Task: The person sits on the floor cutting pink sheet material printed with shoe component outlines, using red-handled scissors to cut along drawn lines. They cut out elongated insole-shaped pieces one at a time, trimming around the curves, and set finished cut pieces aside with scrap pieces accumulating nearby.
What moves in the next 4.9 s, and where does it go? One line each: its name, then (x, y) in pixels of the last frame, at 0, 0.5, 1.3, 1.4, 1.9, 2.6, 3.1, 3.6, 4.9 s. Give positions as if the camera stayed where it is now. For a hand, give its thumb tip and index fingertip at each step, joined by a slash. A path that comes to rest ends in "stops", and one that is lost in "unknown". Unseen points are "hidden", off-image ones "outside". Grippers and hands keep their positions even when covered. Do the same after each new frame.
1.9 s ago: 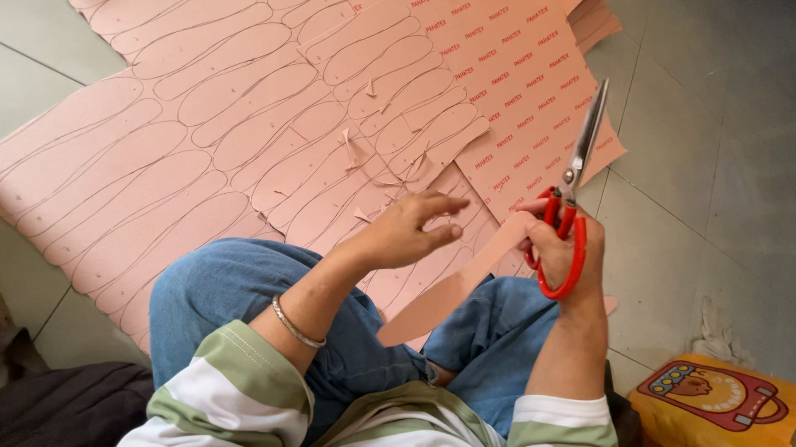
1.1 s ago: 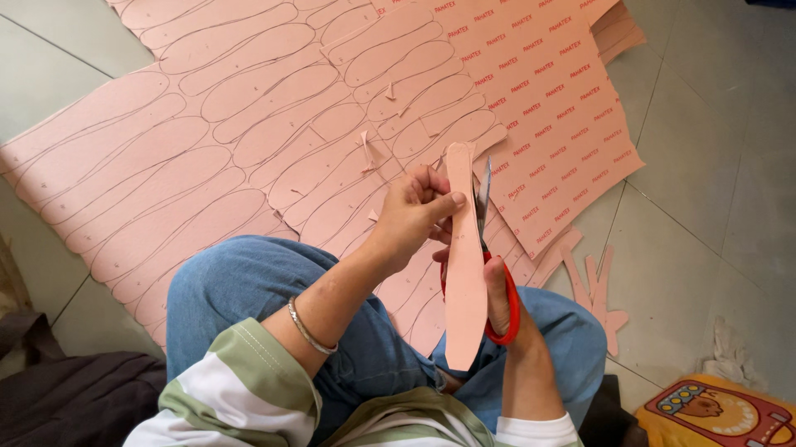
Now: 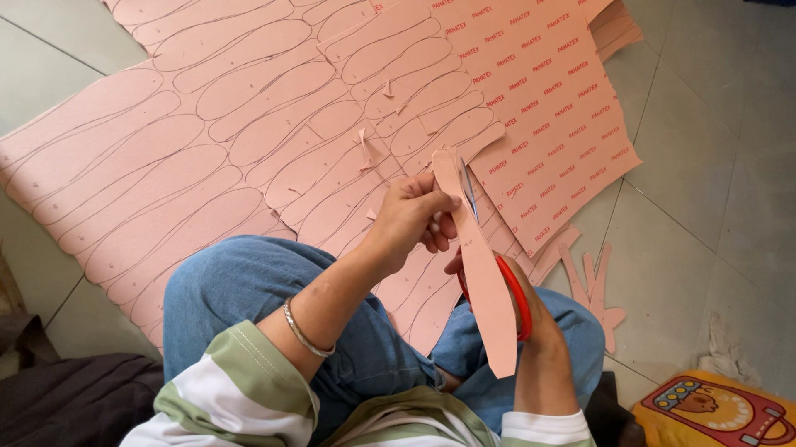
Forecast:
pink insole cutout: (480, 264) (481, 286) (485, 294) (487, 294) (476, 294) (479, 299) (485, 311) (487, 315) (481, 313)
left hand: (453, 197)/(452, 205) (462, 216)/(465, 224) (467, 203)/(473, 228) (465, 203)/(472, 229) (461, 209)/(466, 236) (456, 187)/(460, 218) (462, 196)/(478, 205) (466, 199)/(481, 207) (461, 197)/(466, 222)
right hand: (485, 261)/(456, 266) (480, 277)/(456, 275) (471, 261)/(455, 267) (469, 260)/(453, 267) (464, 271)/(452, 279) (465, 267)/(452, 283) (464, 271)/(455, 287) stops

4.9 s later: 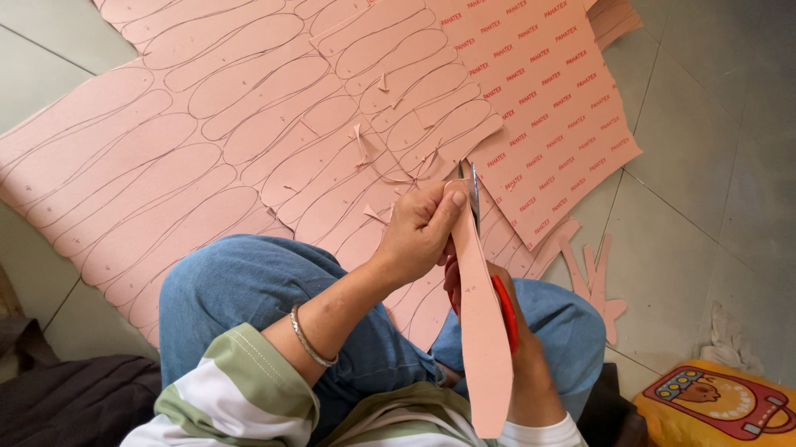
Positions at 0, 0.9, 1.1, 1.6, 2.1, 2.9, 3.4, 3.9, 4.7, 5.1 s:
red-handled scissors: (478, 238) (484, 250) (487, 253) (551, 233) (643, 227) (504, 239) (468, 267) (540, 260) (561, 261) (525, 258)
pink insole cutout: (480, 308) (469, 318) (465, 319) (492, 231) (535, 213) (490, 203) (447, 234) (456, 214) (472, 216) (465, 209)
left hand: (458, 191)/(464, 217) (464, 191)/(467, 223) (467, 192)/(468, 227) (421, 154)/(429, 176) (449, 209)/(436, 212) (467, 227)/(457, 226) (438, 166)/(433, 170) (414, 155)/(419, 143) (422, 152)/(413, 138) (449, 213)/(442, 217)
right hand: (464, 264)/(455, 284) (488, 267)/(471, 292) (501, 272)/(486, 309) (577, 252)/(505, 246) (589, 233)/(585, 219) (466, 269)/(470, 262) (444, 297)/(446, 290) (500, 271)/(501, 264) (516, 273)/(518, 264) (482, 277)/(486, 264)

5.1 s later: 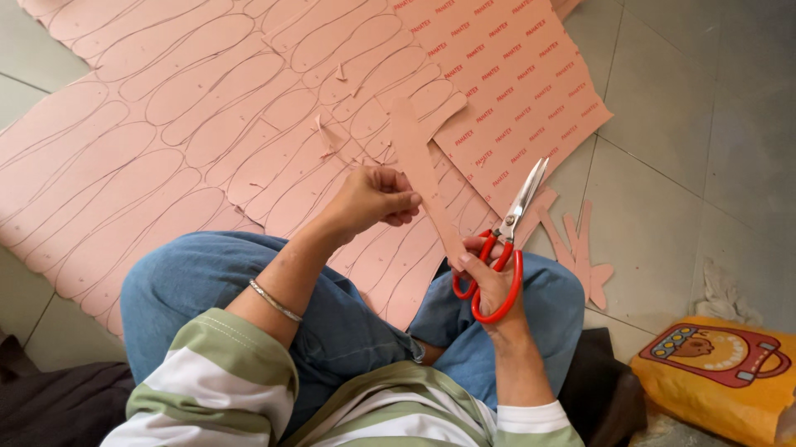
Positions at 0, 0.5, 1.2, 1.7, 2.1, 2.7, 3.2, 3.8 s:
red-handled scissors: (505, 232) (654, 298) (565, 274) (620, 306) (597, 299) (591, 287) (517, 168) (596, 216)
pink insole cutout: (425, 184) (603, 250) (582, 248) (635, 280) (600, 264) stops
left hand: (421, 195)/(416, 200) (386, 201)/(387, 190) (352, 198)/(351, 189) (352, 194)/(352, 187) (351, 193)/(351, 186) (353, 207)/(355, 198) (369, 233)/(367, 207) (371, 235)/(368, 215)
right hand: (464, 256)/(468, 244) (621, 295)/(622, 293) (550, 270)/(570, 280) (590, 294)/(608, 296) (574, 292)/(587, 299) (578, 283)/(591, 298) (493, 178)/(498, 178) (582, 218)/(590, 218)

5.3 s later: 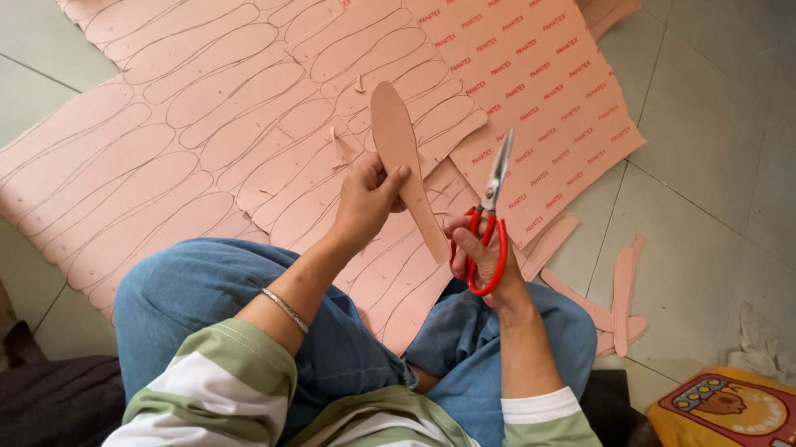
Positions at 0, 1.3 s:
red-handled scissors: (488, 207) (509, 201)
pink insole cutout: (405, 168) (458, 164)
right hand: (456, 229)/(451, 228) (478, 227)/(483, 218)

